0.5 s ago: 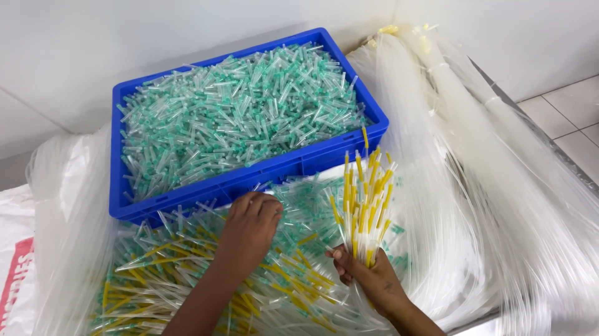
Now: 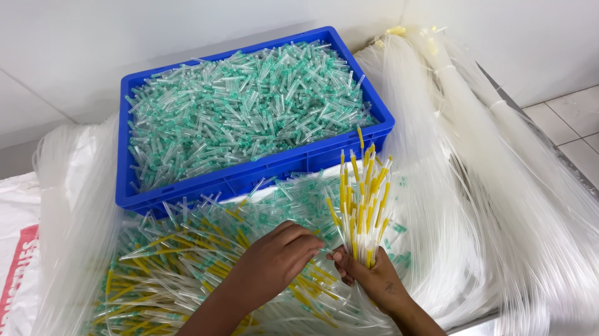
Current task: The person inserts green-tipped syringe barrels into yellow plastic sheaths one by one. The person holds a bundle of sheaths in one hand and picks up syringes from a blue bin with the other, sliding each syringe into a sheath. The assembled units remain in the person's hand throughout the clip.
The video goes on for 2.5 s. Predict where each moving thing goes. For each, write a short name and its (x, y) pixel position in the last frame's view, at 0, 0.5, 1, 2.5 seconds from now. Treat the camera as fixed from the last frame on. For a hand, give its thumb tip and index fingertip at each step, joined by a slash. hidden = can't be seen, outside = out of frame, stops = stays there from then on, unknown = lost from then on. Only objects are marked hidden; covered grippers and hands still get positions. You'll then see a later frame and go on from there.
green-tipped clear syringe barrel: (318, 245) (318, 264) hidden hidden
left hand: (315, 256)/(318, 244) (316, 265)/(308, 260) (277, 244)/(272, 233) (296, 231)/(299, 216)
right hand: (337, 254)/(332, 258) (331, 269)/(331, 267) (336, 261)/(330, 261) (341, 258)/(339, 252)

